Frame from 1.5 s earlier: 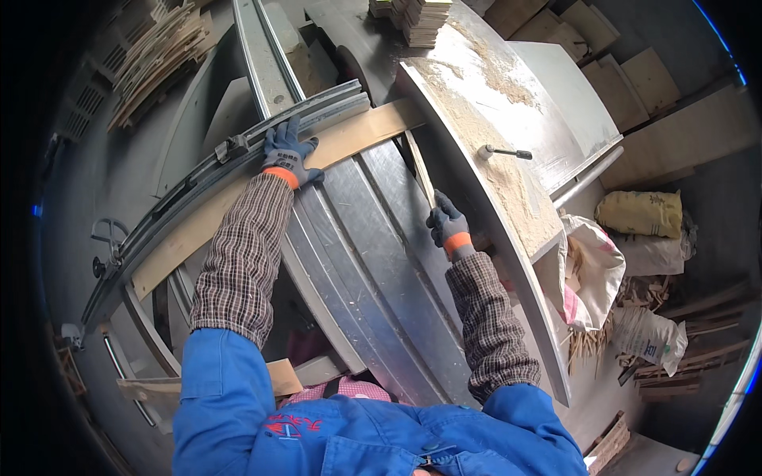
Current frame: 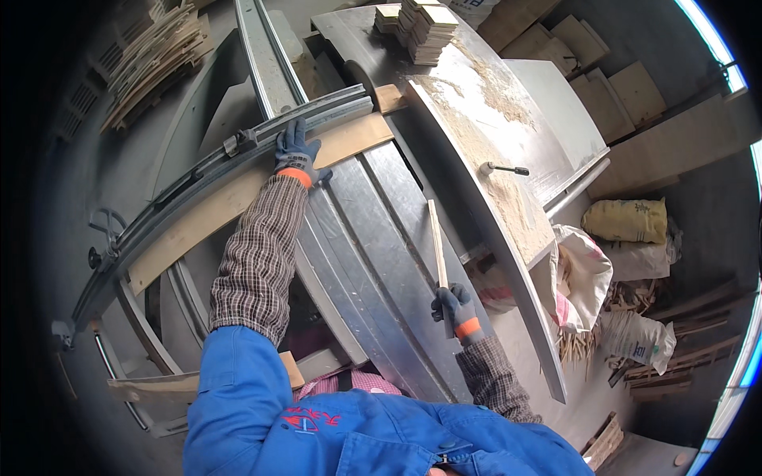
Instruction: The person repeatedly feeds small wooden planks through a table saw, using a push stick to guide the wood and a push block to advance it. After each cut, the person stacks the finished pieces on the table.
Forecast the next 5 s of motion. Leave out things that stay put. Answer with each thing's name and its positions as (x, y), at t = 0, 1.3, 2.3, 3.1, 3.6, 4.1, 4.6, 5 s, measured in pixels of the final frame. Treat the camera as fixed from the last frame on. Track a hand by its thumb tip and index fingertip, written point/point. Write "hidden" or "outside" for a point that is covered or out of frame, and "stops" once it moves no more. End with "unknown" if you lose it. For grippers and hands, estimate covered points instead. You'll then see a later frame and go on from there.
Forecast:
long pale wooden plank: (252, 184) (281, 185) (270, 163) (251, 159) (259, 183) (268, 186) (291, 181) (290, 172)
thin wooden push stick: (438, 248) (449, 211) (420, 165) (443, 201) (453, 218) (459, 227) (450, 225) (427, 187)
metal sliding saw table with fence: (371, 262) (377, 274) (366, 249) (362, 239) (370, 264) (371, 275) (371, 275) (365, 268)
left hand: (325, 172)/(316, 140) (265, 208)/(252, 208) (308, 167)/(298, 140) (307, 155)/(297, 128) (271, 191)/(254, 186) (220, 230)/(224, 232) (251, 215)/(245, 219) (310, 186)/(293, 140)
right hand: (442, 292)/(440, 292) (453, 255)/(456, 236) (429, 203)/(431, 185) (439, 247)/(447, 230) (449, 266)/(456, 248) (454, 273)/(461, 257) (448, 272)/(453, 256) (433, 229)/(437, 211)

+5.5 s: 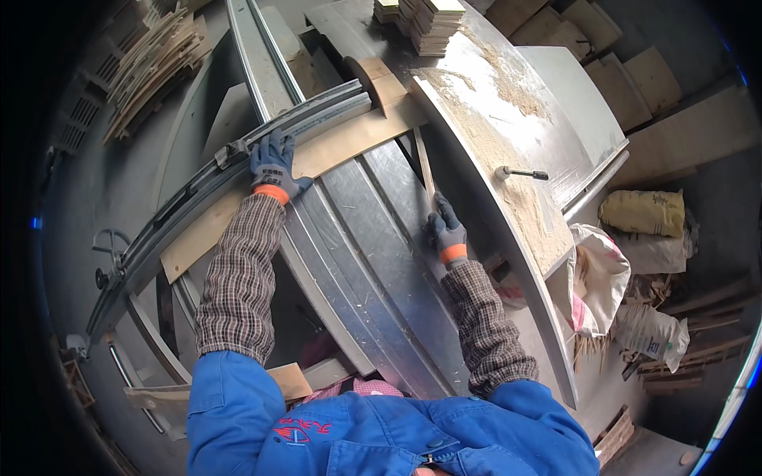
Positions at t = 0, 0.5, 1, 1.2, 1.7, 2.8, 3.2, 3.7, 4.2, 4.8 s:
long pale wooden plank: (286, 167) (261, 156) (264, 164) (266, 171) (274, 189) (304, 174) (296, 160) (275, 154) (278, 153) (283, 185)
thin wooden push stick: (426, 170) (420, 158) (449, 188) (451, 195) (464, 219) (432, 188) (421, 171) (416, 158) (436, 183) (456, 219)
metal sliding saw table with fence: (371, 258) (365, 240) (367, 246) (369, 255) (377, 279) (375, 276) (367, 258) (368, 244) (364, 249) (379, 285)
left hand: (306, 181)/(287, 135) (299, 158)/(282, 115) (305, 164)/(287, 120) (307, 172)/(288, 130) (219, 249)/(229, 253) (319, 195)/(300, 142) (312, 180)/(295, 129) (309, 162)/(294, 117) (310, 164)/(295, 117) (239, 240)/(237, 253)
right hand: (431, 215)/(436, 196) (423, 203)/(430, 186) (444, 237)/(455, 219) (448, 244)/(457, 226) (459, 265)/(469, 247) (439, 230)/(443, 211) (427, 215)/(432, 196) (420, 201)/(426, 184) (439, 227)/(446, 209) (455, 267)/(461, 249)

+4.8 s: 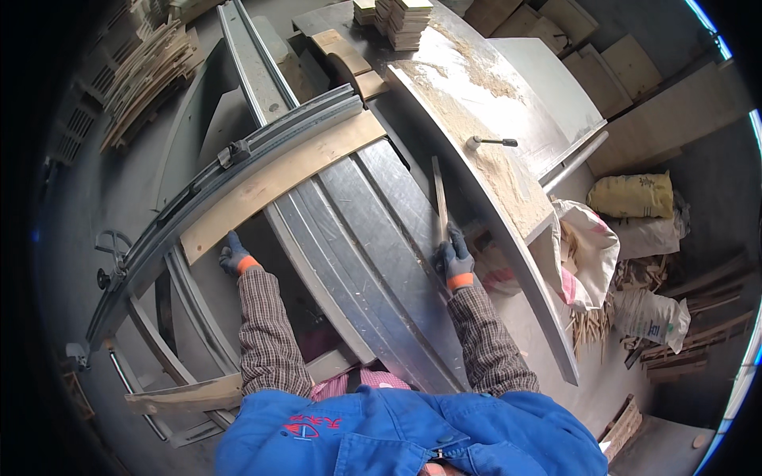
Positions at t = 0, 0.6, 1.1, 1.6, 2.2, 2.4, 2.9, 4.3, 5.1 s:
long pale wooden plank: (276, 176) (284, 179) (306, 163) (309, 163) (306, 156) (301, 140) (279, 143) (321, 158) (321, 148)
thin wooden push stick: (441, 200) (404, 185) (418, 201) (426, 178) (411, 166) (403, 151) (404, 155) (439, 197) (416, 166)
metal sliding saw table with fence: (364, 262) (364, 262) (364, 262) (367, 262) (365, 251) (357, 235) (352, 229) (370, 267) (369, 254)
left hand: (234, 229)/(232, 242) (223, 226)/(229, 228) (249, 206)/(255, 214) (306, 187)/(291, 152) (309, 178)/(302, 150) (304, 162)/(298, 137) (295, 156)/(289, 129) (256, 209)/(229, 213) (315, 177)/(303, 141)
right hand: (442, 246)/(447, 229) (411, 229)/(412, 208) (428, 242)/(434, 221) (432, 221)/(436, 204) (420, 203)/(423, 189) (411, 189)/(414, 174) (408, 196)/(414, 180) (439, 241)/(445, 224) (423, 209)/(427, 192)

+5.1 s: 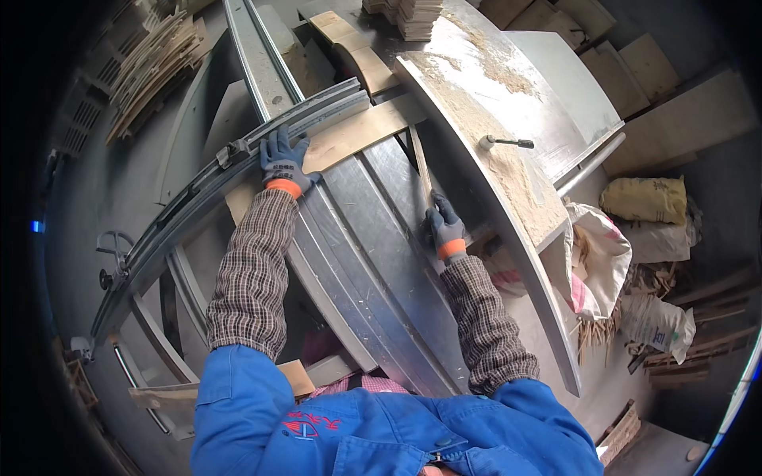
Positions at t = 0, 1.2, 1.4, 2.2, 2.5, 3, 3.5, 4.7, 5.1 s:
long pale wooden plank: (324, 148) (291, 127) (290, 133) (323, 158) (344, 149) (343, 142) (329, 125) (276, 143) (258, 153)
thin wooden push stick: (421, 167) (417, 158) (421, 167) (446, 202) (443, 202) (424, 170) (407, 151) (460, 278) (455, 311)
metal sliding saw table with fence: (371, 256) (358, 227) (359, 232) (374, 265) (372, 267) (371, 258) (361, 239) (353, 242) (347, 247)
left hand: (317, 177)/(305, 140) (303, 151)/(292, 119) (304, 152)/(292, 121) (288, 200)/(265, 186) (312, 188)/(285, 172) (326, 172)/(312, 144) (316, 156)/(305, 130) (268, 172)/(259, 157) (222, 284)/(206, 274)
right hand: (428, 211)/(433, 193) (421, 204)/(427, 191) (425, 214)/(431, 199) (445, 246)/(451, 230) (443, 244)/(450, 228) (429, 212)/(432, 197) (414, 197)/(419, 181) (466, 323)/(472, 304) (474, 348)/(481, 331)

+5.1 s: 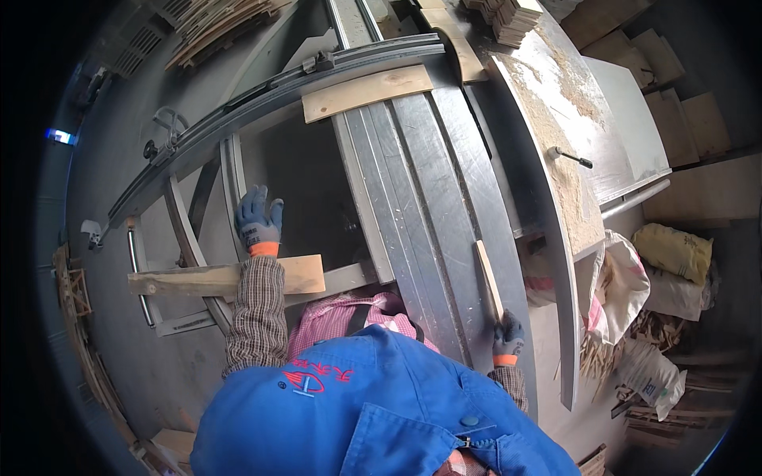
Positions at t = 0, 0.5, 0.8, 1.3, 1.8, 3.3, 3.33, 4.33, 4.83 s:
thin wooden push stick: (491, 283) (435, 130) stops
metal sliding saw table with fence: (411, 196) (420, 178) (421, 183) (409, 163) (399, 123) (380, 81) stops
tapered wooden plank: (226, 281) (223, 273) (221, 277) (220, 257) (211, 198) (213, 130) (213, 129) (225, 128) (225, 128)
small wooden block: outside outside outside outside outside (439, 12) (440, 12) (467, 52) (522, 37)
left hand: (278, 201)/(264, 188) (274, 257)/(255, 246) (278, 262)/(258, 251) (271, 248)/(253, 236) (261, 200)/(246, 190) (242, 154)/(229, 143) (241, 153)/(229, 143) stops
right hand: (497, 324)/(507, 310) (418, 252)/(421, 237) (409, 248)/(405, 223) (403, 216)/(399, 199) (393, 170)/(393, 155) (432, 15)/(458, 9) (432, 16)/(459, 8) (460, 62)/(486, 46) (510, 36)/(534, 23)

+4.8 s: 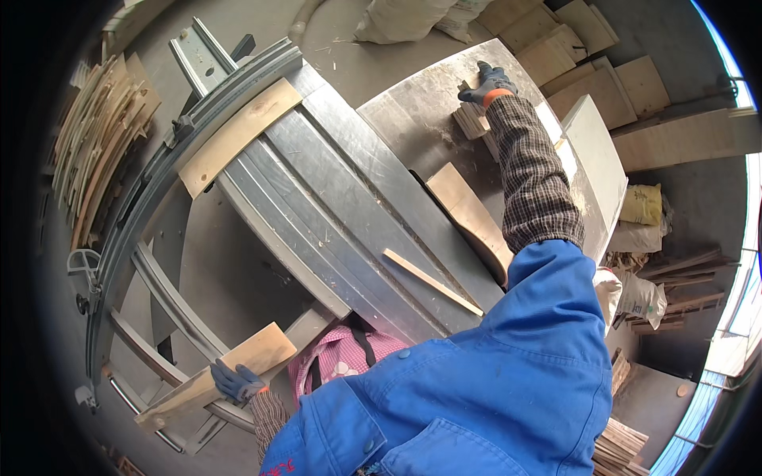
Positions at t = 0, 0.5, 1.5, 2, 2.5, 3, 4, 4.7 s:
small wooden block: (476, 95) (478, 95) (497, 95) (497, 95) (497, 95) (497, 95) (497, 95) hidden
small wooden block: (446, 182) (446, 182) (446, 182) (445, 149) (385, 117) (370, 115) (358, 97) (468, 55)
small wooden block: (501, 252) (501, 252) (501, 252) (502, 220) (465, 183) (427, 162) (356, 96) (469, 53)
left hand: (235, 365)/(215, 360) (233, 361)/(214, 356) (230, 347)/(211, 343) (229, 352)/(209, 348) (232, 358)/(213, 354) stops
right hand: (461, 96)/(481, 64) (468, 102)/(487, 70) (540, 230)/(528, 248) (497, 189)/(485, 205) (449, 189)/(462, 155) (419, 173)/(436, 138) (365, 125)/(379, 77) (463, 86)/(483, 39)

